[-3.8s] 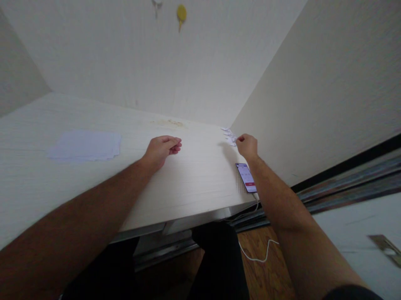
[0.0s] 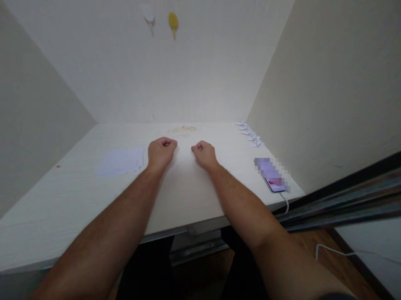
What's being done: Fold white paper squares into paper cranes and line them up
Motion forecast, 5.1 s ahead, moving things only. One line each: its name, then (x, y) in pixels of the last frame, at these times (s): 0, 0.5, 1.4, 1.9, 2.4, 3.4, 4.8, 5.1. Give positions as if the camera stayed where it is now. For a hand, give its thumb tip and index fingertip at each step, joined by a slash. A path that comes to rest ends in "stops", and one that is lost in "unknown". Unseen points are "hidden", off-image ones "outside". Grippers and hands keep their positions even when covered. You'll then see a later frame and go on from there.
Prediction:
white paper square: (122, 160) (122, 160) (122, 160) (122, 160) (128, 161) (128, 158) (191, 174) (191, 173)
left hand: (176, 143)/(176, 144) (135, 154)/(120, 147) (120, 168)/(115, 147) (120, 168)/(118, 147) (122, 170)/(121, 147) (124, 170)/(121, 148) (180, 169)/(179, 178) (180, 171)/(180, 172)
right hand: (193, 147)/(195, 151) (192, 147)/(193, 150) (192, 149)/(193, 152) (192, 149)/(193, 152) (192, 150)/(194, 153) (193, 150)/(195, 154) (200, 169)/(203, 172) (201, 170)/(203, 170)

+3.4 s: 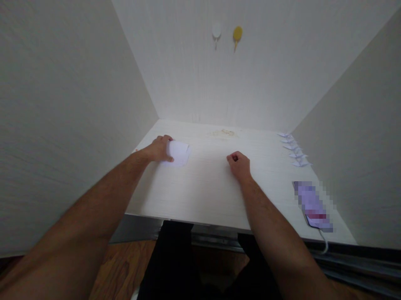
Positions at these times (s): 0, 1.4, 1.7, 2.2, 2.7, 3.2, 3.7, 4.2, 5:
white paper square: (176, 151) (223, 179) (223, 178) (223, 176) (228, 163) (227, 153) (230, 153) (230, 151) (234, 154)
left hand: (172, 161)/(172, 142) (215, 173)/(213, 180) (214, 174)/(214, 175) (216, 174)/(215, 177) (227, 156)/(226, 158) (222, 148)/(222, 149) (222, 149)/(220, 149) (222, 150)/(221, 149) (232, 158)/(228, 157)
right hand: (228, 156)/(229, 160) (232, 177)/(235, 180) (233, 178)/(235, 178) (231, 178)/(232, 177) (234, 162)/(239, 161) (237, 155)/(241, 157) (240, 155)/(244, 156) (236, 153)/(242, 154) (241, 156)/(246, 157)

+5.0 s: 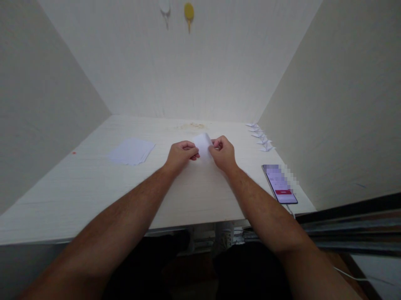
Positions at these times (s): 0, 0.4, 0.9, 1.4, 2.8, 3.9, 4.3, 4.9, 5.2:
white paper square: (203, 146) (202, 148) (204, 150) (203, 150) (203, 150) (204, 152) stops
right hand: (210, 147)/(215, 147) (204, 148)/(208, 148) (204, 148)/(210, 142) (203, 150)/(208, 142) (203, 148)/(205, 144) (208, 145)/(206, 147) stops

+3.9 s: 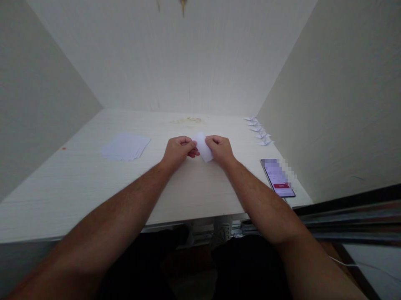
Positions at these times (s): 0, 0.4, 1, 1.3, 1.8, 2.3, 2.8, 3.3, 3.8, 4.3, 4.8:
white paper square: (202, 147) (202, 146) (202, 146) (203, 149) (203, 154) (203, 152) (197, 145) (194, 142) (193, 143) (196, 141) (195, 150)
left hand: (198, 143)/(195, 147) (198, 143)/(195, 147) (198, 143)/(195, 147) (199, 144)/(196, 148) (200, 148)/(195, 151) (197, 145)/(193, 148) (190, 140)/(188, 144) (186, 138)/(185, 142) (186, 139)/(182, 142) (193, 141)/(189, 145) (194, 142)/(194, 142)
right hand: (205, 139)/(203, 142) (206, 139)/(203, 142) (205, 139)/(204, 143) (202, 141)/(202, 143) (205, 140)/(208, 143) (203, 140)/(206, 147) (201, 143)/(204, 147) (201, 145)/(203, 150) (202, 147)/(198, 140) (201, 143)/(202, 146) (201, 152)/(203, 154)

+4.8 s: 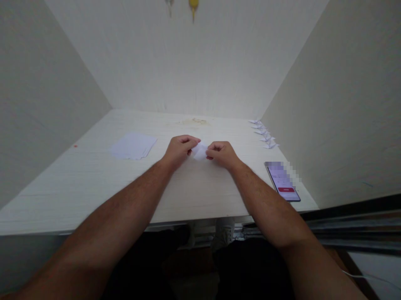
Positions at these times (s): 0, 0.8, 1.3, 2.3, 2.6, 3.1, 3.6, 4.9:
left hand: (200, 142)/(200, 143) (201, 150)/(202, 148) (203, 150)/(202, 149) (204, 150)/(202, 150) (203, 149)/(203, 149) (204, 148)/(202, 149) (204, 148)/(202, 150) (200, 141)/(198, 143)
right hand: (206, 153)/(208, 155) (208, 151)/(209, 154) (207, 150)/(210, 154) (206, 150)/(210, 154) (206, 149)/(210, 153) (204, 148)/(210, 153) (204, 148)/(210, 153) (204, 143)/(208, 145)

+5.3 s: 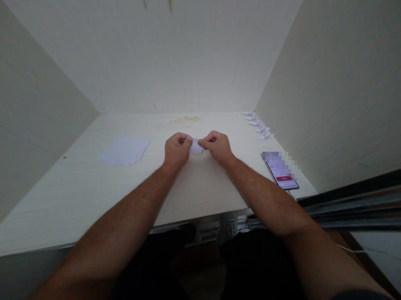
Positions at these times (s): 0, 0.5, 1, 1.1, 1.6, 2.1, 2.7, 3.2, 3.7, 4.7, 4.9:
white paper square: (197, 147) (196, 147) (196, 146) (196, 146) (197, 146) (198, 143) (193, 140) (194, 140) (193, 141) (188, 137) (187, 137)
left hand: (191, 139)/(191, 141) (192, 139)/(191, 142) (189, 138)/(189, 140) (189, 138)/(190, 140) (191, 139)/(191, 142) (191, 138)/(191, 141) (187, 134)/(187, 136) (188, 134)/(188, 137) (187, 132)/(187, 135) (184, 129)/(186, 132) (184, 130)/(187, 132)
right hand: (197, 141)/(204, 143) (196, 140)/(203, 143) (197, 143)/(203, 145) (197, 143)/(203, 145) (200, 146)/(204, 149) (200, 144)/(204, 151) (196, 131)/(197, 134) (197, 132)/(199, 136) (196, 133)/(199, 138) (191, 134)/(197, 139) (191, 135)/(197, 139)

